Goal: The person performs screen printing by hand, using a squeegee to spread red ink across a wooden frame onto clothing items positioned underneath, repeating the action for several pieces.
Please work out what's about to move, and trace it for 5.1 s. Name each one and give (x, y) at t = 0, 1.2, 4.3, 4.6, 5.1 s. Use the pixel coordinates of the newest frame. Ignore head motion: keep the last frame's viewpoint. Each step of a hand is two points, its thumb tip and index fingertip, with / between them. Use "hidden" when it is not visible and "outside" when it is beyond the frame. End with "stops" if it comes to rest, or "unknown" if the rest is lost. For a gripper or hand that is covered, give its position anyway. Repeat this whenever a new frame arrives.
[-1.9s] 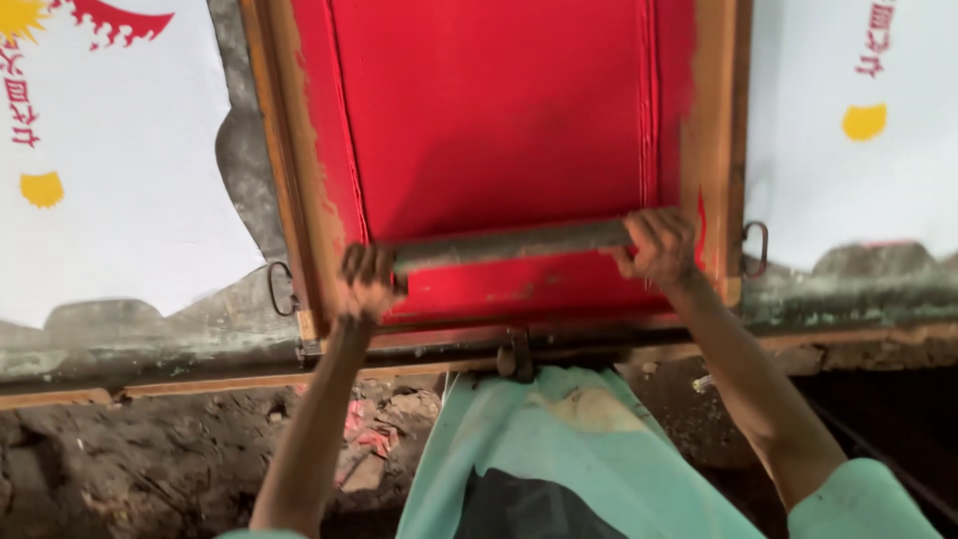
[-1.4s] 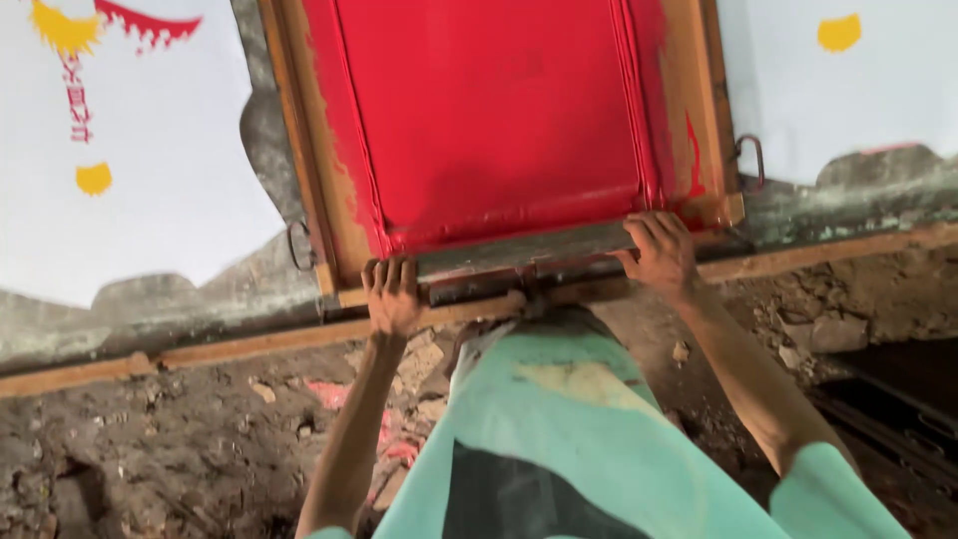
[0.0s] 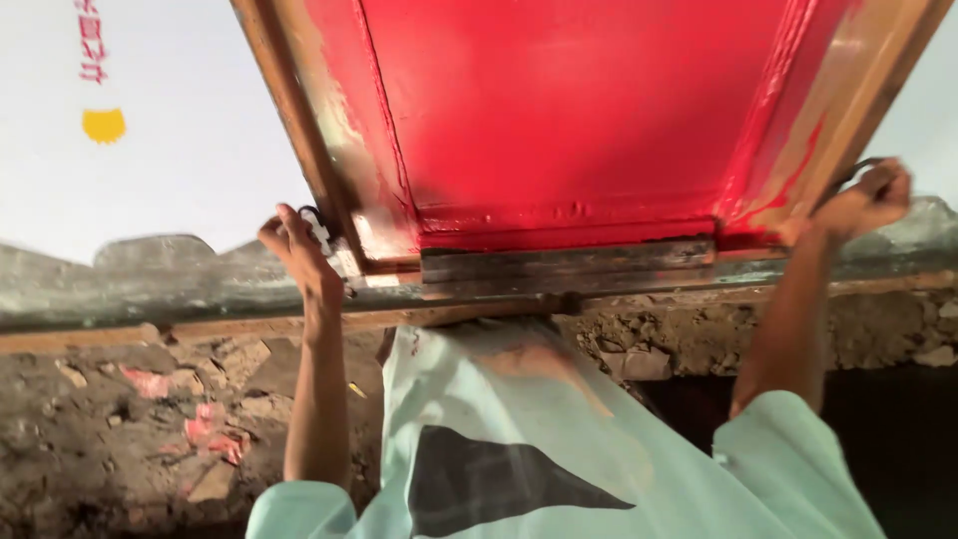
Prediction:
wooden squeegee: (567, 266) (555, 255) outside (572, 74) (544, 129)
wooden printing screen frame with red ink: (576, 97) (551, 60) (509, 92) stops
left hand: (280, 210)/(287, 219) (361, 258)/(340, 241) outside outside outside
right hand: (893, 159)/(868, 172) (719, 229)/(742, 214) outside (667, 124)/(701, 133) (582, 217)/(608, 225)

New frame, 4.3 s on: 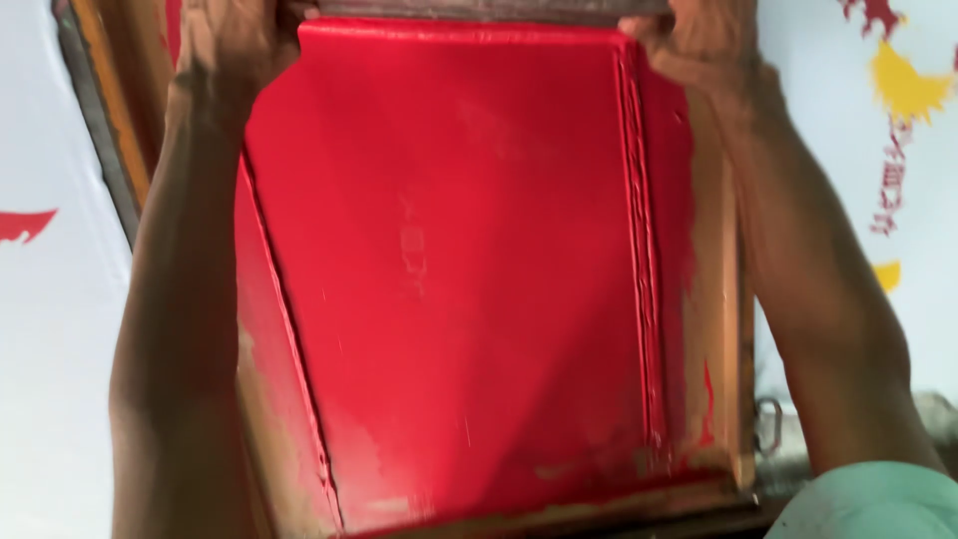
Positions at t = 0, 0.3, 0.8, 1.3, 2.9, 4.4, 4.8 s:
wooden squeegee: (472, 10) (524, 281) (505, 344) outside outside (522, 429) (504, 444)
wooden printing screen frame with red ink: (457, 232) (457, 232) (457, 232) (457, 232) (457, 232) (478, 202) (443, 197)
left hand: (286, 16)/(281, 19) (372, 265)/(379, 262) (405, 231)/(398, 242) outside unknown
right hand: (626, 71)/(668, 52) (650, 365)/(686, 360) (577, 476)/(608, 479) outside outside (737, 326)/(756, 315) (774, 291)/(763, 295)

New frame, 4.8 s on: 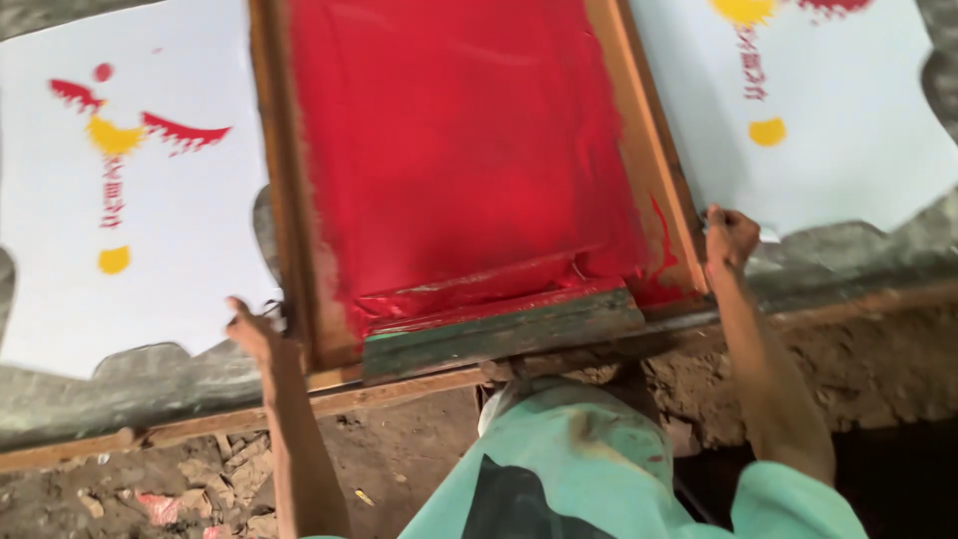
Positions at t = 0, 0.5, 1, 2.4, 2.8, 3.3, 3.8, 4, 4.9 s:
wooden squeegee: (503, 334) (519, 332) (515, 328) (547, 291) (547, 291) (537, 300) (549, 284) (547, 280) (549, 269)
wooden printing screen frame with red ink: (464, 150) (485, 179) (494, 202) (505, 152) (515, 175) (531, 194) stops
left hand: (226, 296)/(242, 302) (208, 312)/(223, 317) (268, 302)/(261, 314) (394, 343)/(363, 330) (393, 336)/(368, 319) (457, 334)/(456, 313) (465, 301)/(458, 288) (463, 289)/(452, 290) (456, 282)/(454, 279)
right hand: (713, 208)/(708, 216) (765, 190)/(765, 215) (724, 198)/(724, 215) (668, 272)/(683, 240) (651, 268)/(674, 238) (639, 303)/(633, 281) (638, 274)/(639, 257) (635, 272)/(643, 257) (629, 253)/(634, 241)

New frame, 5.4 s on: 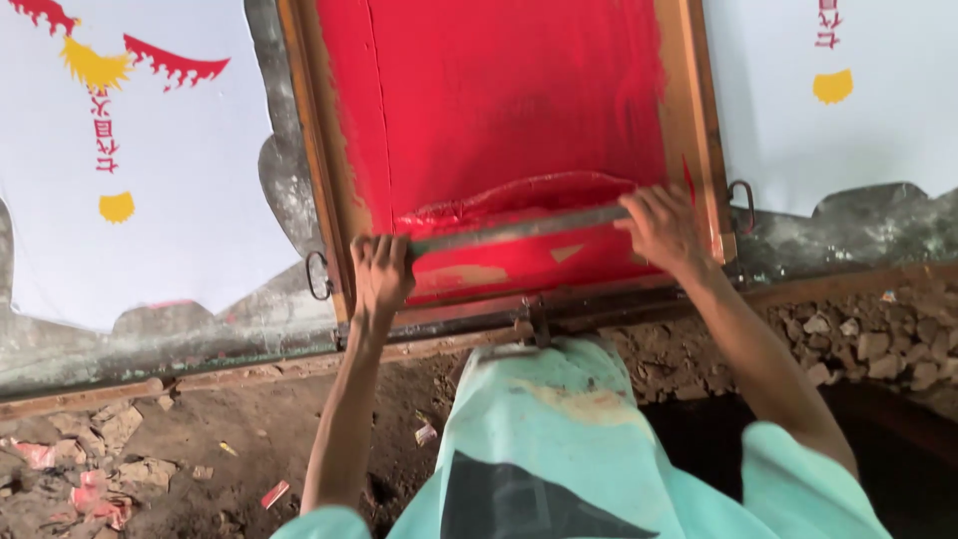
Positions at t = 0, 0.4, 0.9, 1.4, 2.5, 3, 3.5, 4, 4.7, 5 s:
wooden squeegee: (516, 231) (519, 203) outside outside outside (468, 52) (491, 218) (498, 246) (488, 242) (512, 240)
wooden printing screen frame with red ink: (501, 120) (501, 120) (501, 120) (501, 120) (501, 120) (501, 120) (501, 120) (501, 120) outside (487, 61)
left hand: (412, 251)/(407, 250) (405, 226)/(407, 218) outside outside outside (343, 67)/(333, 52) (386, 242)/(379, 236) (388, 266)/(367, 250) (139, 212)/(161, 219) (172, 224)/(180, 227)
right hand: (619, 217)/(625, 203) (623, 178)/(625, 168) outside outside outside (558, 31)/(595, 26) (570, 212)/(598, 199) (602, 220)/(614, 197) (782, 105)/(761, 106) (809, 93)/(780, 109)

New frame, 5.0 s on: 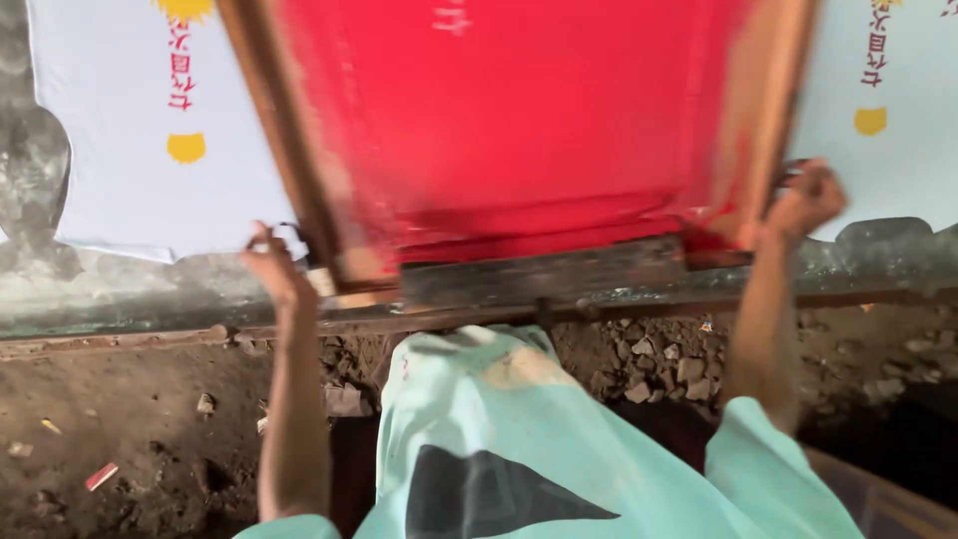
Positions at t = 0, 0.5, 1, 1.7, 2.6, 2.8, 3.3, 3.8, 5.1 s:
wooden squeegee: (542, 274) (554, 251) (557, 223) (550, 228) (535, 296) (535, 229) outside (513, 65) outside
wooden printing screen frame with red ink: (531, 112) (561, 52) outside outside (522, 138) stops
left hand: (255, 222)/(259, 230) (317, 213)/(302, 215) (325, 188)/(321, 187) (376, 264)/(345, 248) (431, 298)/(437, 291) (437, 226)/(442, 221) outside (422, 41)/(417, 36) outside
right hand: (822, 156)/(797, 171) (810, 143)/(796, 154) (813, 108)/(814, 114) (709, 229)/(729, 204) (626, 286)/(631, 276) (625, 207)/(627, 198) outside (582, 49)/(610, 55) outside

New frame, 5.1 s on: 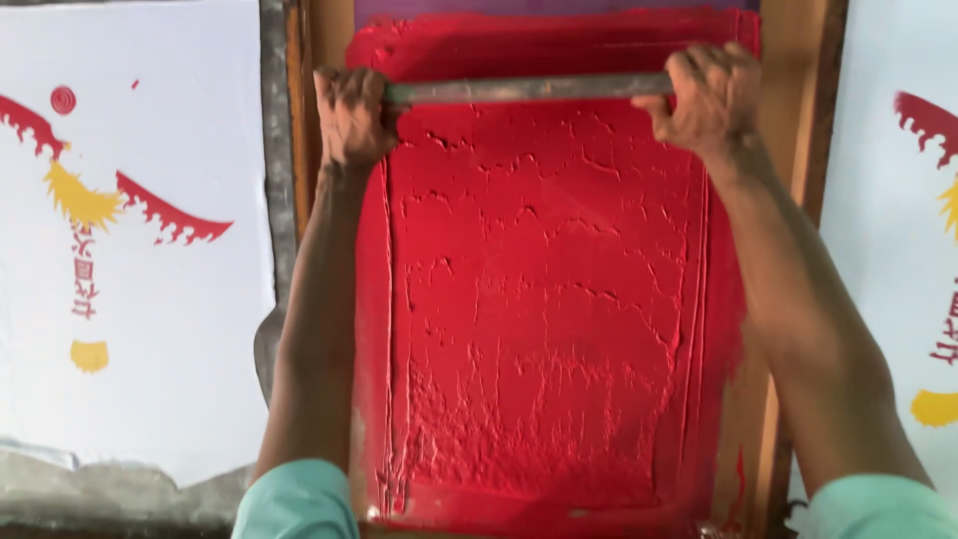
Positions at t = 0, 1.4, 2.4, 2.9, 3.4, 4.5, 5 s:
wooden squeegee: (531, 88) (539, 528) (568, 521) (572, 498) outside outside (563, 432)
wooden printing screen frame with red ink: (551, 247) (551, 247) (532, 262) (558, 261) (542, 264) (549, 274) (549, 274)
left hand: (396, 89)/(380, 92) outside (224, 530)/(248, 515) (298, 480)/(267, 480) (290, 529)/(288, 520) outside (433, 455)/(431, 461)
right hand: (641, 96)/(683, 94) outside (897, 435)/(876, 434) (896, 452)/(874, 456) (871, 503)/(859, 497) outside (696, 460)/(708, 463)

